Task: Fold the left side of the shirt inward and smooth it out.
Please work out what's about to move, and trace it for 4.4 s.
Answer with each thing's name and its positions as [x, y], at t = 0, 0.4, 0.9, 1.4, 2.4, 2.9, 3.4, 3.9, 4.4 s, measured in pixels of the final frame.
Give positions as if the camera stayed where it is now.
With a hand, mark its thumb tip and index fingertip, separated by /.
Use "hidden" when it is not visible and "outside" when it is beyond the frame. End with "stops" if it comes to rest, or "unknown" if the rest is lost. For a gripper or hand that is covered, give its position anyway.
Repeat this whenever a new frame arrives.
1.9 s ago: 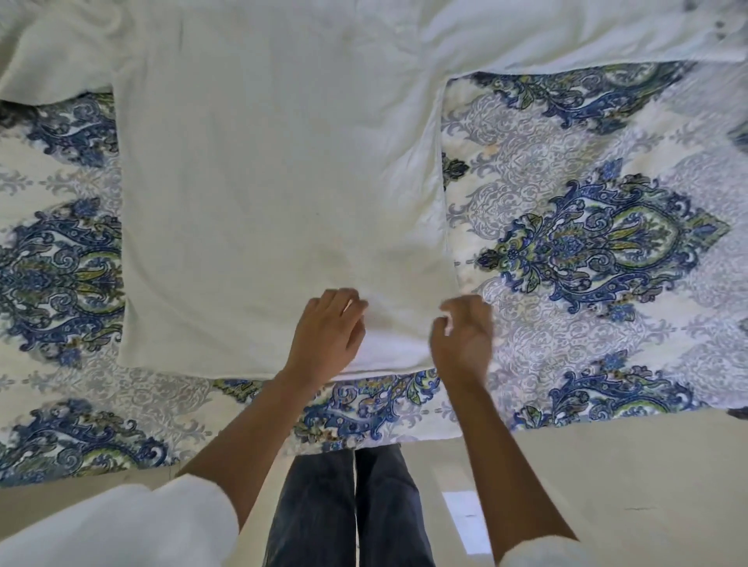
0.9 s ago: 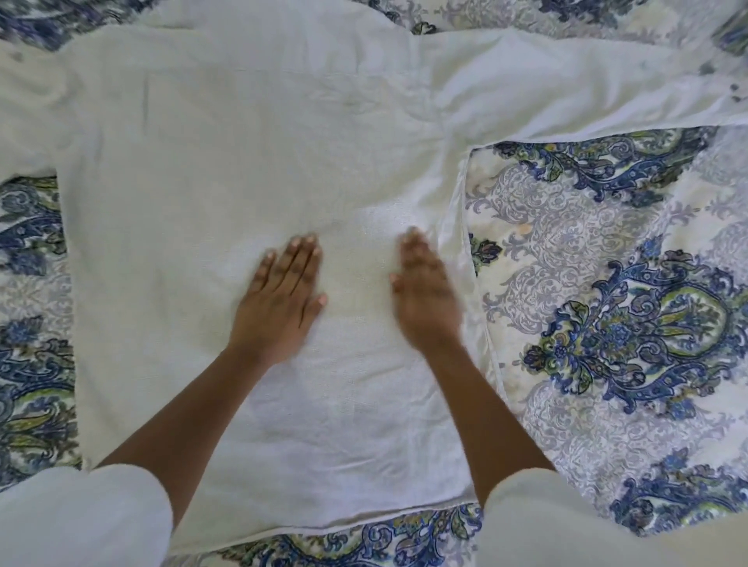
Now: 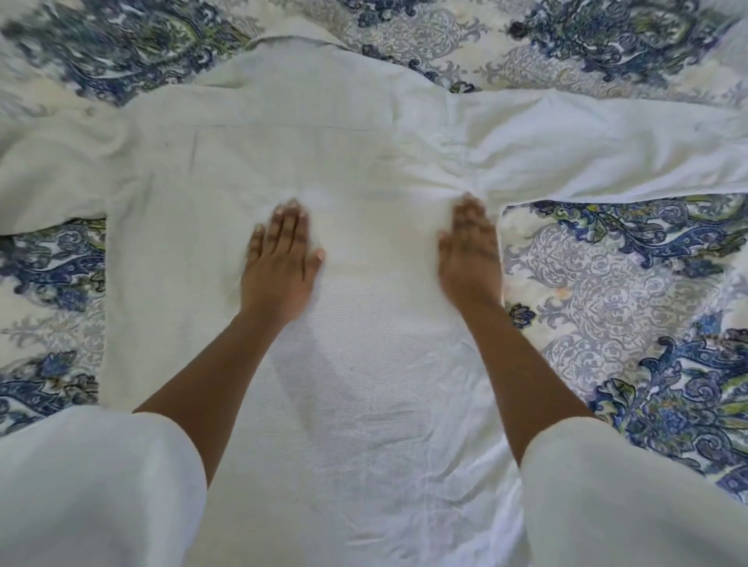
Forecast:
white long-sleeved shirt: [306, 304] [306, 304] [306, 304] [306, 304] [277, 230] [241, 225] [145, 221] [199, 228] [164, 225]
left hand: [318, 250]/[297, 210] [279, 270]/[258, 244] [202, 153]/[188, 116] [172, 139]/[179, 126] outside outside outside outside outside
right hand: [446, 229]/[466, 200] [402, 248]/[421, 218] [374, 148]/[390, 120] [324, 108]/[341, 83] [114, 187]/[139, 163] [104, 183]/[137, 154] [96, 183]/[137, 151] [30, 195]/[55, 168] outside/[7, 171]

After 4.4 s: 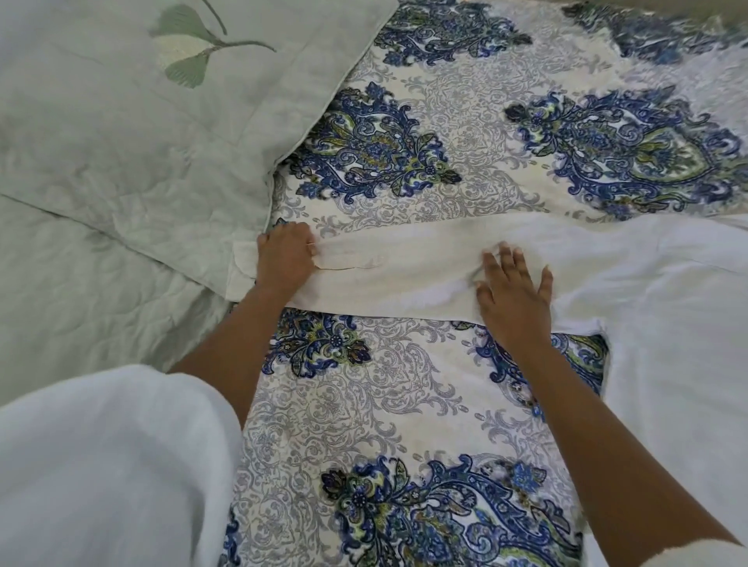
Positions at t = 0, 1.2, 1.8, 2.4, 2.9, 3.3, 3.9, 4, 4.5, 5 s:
white long-sleeved shirt: [701, 392] outside outside outside outside outside outside outside outside outside
left hand: [303, 244]/[307, 237] [599, 211]/[591, 215] [666, 196]/[650, 210] [672, 225]/[657, 223] [655, 222]/[651, 220] [653, 226]/[657, 222] [663, 224]/[661, 224] [661, 231]/[660, 219] [596, 346]/[595, 347] [597, 313]/[614, 319]
right hand: [484, 280]/[490, 247] outside/[733, 220] [727, 222]/[718, 218] [667, 256]/[668, 258] [637, 279]/[644, 287] [650, 290]/[656, 295] [653, 320]/[654, 323] [631, 356]/[637, 351] [636, 371]/[614, 364] [621, 347]/[618, 335]

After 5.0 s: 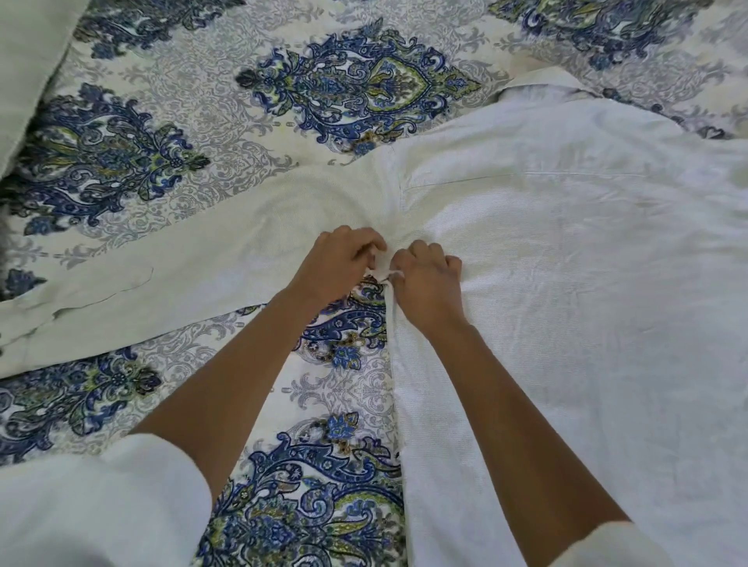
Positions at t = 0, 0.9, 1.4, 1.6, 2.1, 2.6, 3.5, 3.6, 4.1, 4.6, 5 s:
white long-sleeved shirt: [584, 333] [571, 311] [564, 304] [564, 304] [564, 304] [564, 304] [534, 298] [528, 294] [558, 317] stops
left hand: [363, 249]/[382, 249] [291, 291]/[288, 283] [348, 223]/[343, 190] [287, 204]/[261, 168] [253, 262]/[243, 224] [251, 283]/[244, 242] [177, 331]/[185, 317] [151, 342]/[159, 326] [201, 266]/[176, 228] [165, 270]/[131, 235] [188, 281]/[171, 245]
right hand: [394, 272]/[394, 262] [385, 205]/[376, 179] [359, 200]/[360, 168] [391, 157]/[409, 127] [311, 208]/[328, 168] [331, 229]/[329, 205] [373, 277]/[373, 275] [377, 280]/[373, 278] [321, 220]/[330, 179] [362, 197]/[383, 166] [368, 208]/[380, 180]

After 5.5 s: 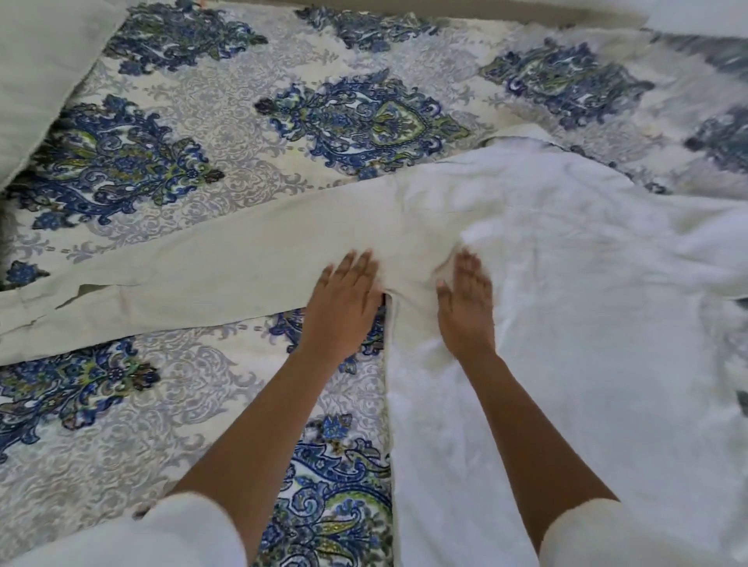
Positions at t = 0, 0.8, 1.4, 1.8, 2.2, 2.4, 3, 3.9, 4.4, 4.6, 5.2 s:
white long-sleeved shirt: [555, 345] [555, 345] [555, 345] [555, 345] [555, 345] [555, 345] [555, 345] [555, 345] [555, 345] [555, 345] [580, 389]
left hand: [378, 284]/[372, 254] [467, 356]/[472, 316] [502, 247]/[504, 215] [529, 336]/[514, 298] [566, 429]/[558, 381] [610, 448]/[607, 400] outside [487, 554]/[496, 494] outside/[441, 509] outside outside
right hand: [442, 277]/[462, 250] [552, 353]/[575, 338] [526, 247]/[544, 219] [665, 373]/[703, 373] [717, 475]/outside [665, 433]/[683, 409] outside outside/[674, 563] [505, 524]/[540, 491] [496, 563]/[525, 519] [484, 532]/[489, 494]

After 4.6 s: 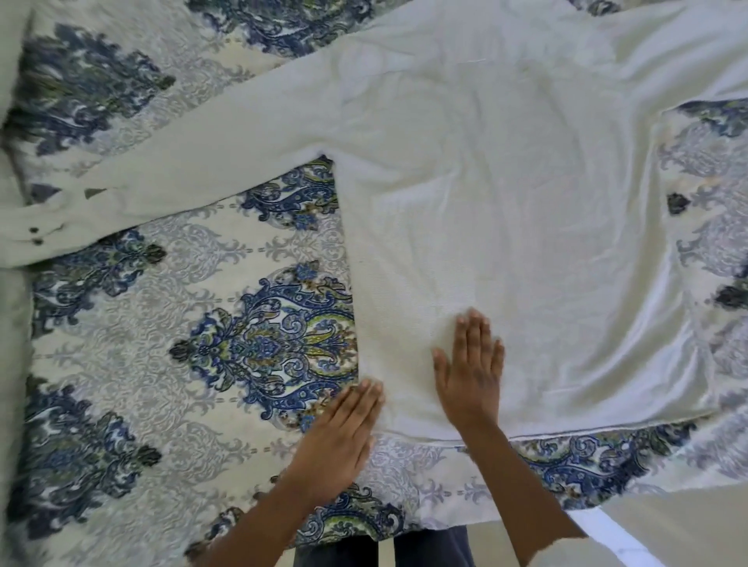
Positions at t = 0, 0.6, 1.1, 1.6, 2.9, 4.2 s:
white long-sleeved shirt: [505, 205] [497, 202] [463, 177] [444, 168] [509, 205] [528, 192]
left hand: [373, 434]/[377, 394] [357, 443]/[358, 439] [164, 217]/[160, 221] [193, 103]/[200, 92] [397, 173]/[384, 137] [486, 448]/[495, 421]
right hand: [441, 347]/[467, 319] [426, 324]/[434, 303] [311, 198]/[300, 192] [195, 114]/[214, 107] [522, 93]/[519, 108] [468, 333]/[465, 325]

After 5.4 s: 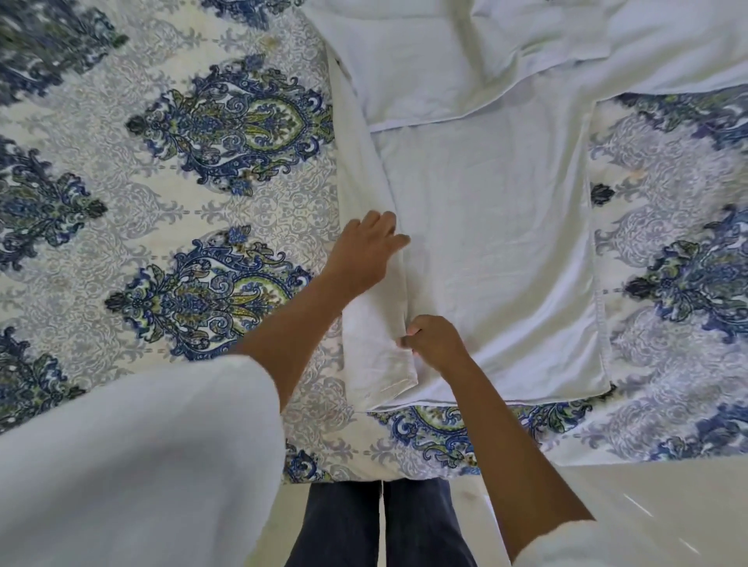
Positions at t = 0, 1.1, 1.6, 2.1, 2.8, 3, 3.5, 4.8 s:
white long-sleeved shirt: [470, 175] [464, 188] [465, 191] [464, 193] [462, 190] [466, 185] [462, 195] [468, 190]
right hand: [396, 344]/[404, 342] [400, 353]/[401, 346] [397, 351]/[401, 342] [398, 347]/[397, 342] [396, 345]/[395, 340] [396, 347]/[401, 341] [407, 341]/[402, 339] [407, 364]/[413, 365]

